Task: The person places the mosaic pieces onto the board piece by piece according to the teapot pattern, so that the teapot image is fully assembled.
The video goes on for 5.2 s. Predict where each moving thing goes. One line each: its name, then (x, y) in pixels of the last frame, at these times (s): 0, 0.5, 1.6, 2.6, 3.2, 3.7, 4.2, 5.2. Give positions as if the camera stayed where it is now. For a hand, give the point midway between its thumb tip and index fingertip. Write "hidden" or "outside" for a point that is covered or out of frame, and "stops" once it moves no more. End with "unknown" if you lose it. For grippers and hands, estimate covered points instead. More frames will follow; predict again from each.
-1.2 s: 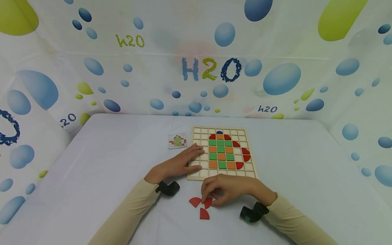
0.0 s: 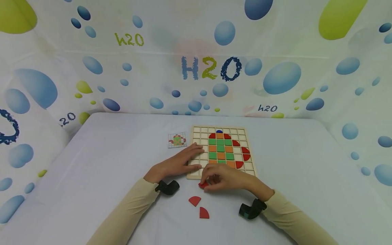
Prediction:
red quarter-circle mosaic piece: (203, 185) (204, 168) (203, 155) stops
right hand: (198, 188) (197, 171) (199, 158) (198, 157) (195, 161) (189, 169) (186, 194) (186, 201)

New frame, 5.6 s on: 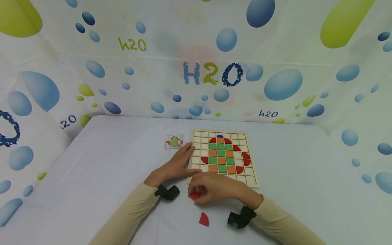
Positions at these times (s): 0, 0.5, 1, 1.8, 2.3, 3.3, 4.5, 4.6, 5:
red quarter-circle mosaic piece: (195, 195) (197, 182) (199, 170) (204, 155) stops
right hand: (188, 200) (190, 186) (192, 173) (195, 157) (198, 155) (199, 152) (193, 196) (194, 201) (196, 215)

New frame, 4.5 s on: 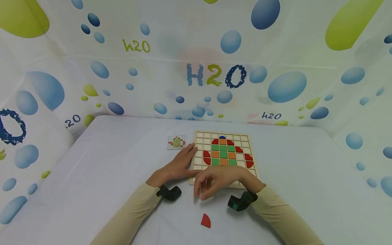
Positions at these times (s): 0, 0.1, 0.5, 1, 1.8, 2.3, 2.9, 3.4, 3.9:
red quarter-circle mosaic piece: (206, 220) (206, 220) (206, 220) (204, 219) (200, 211) (200, 200) (201, 182) (201, 168) (200, 157)
right hand: (195, 198) (197, 203) (198, 217) (197, 226) (194, 214) (194, 206) (195, 187) (195, 172) (194, 160)

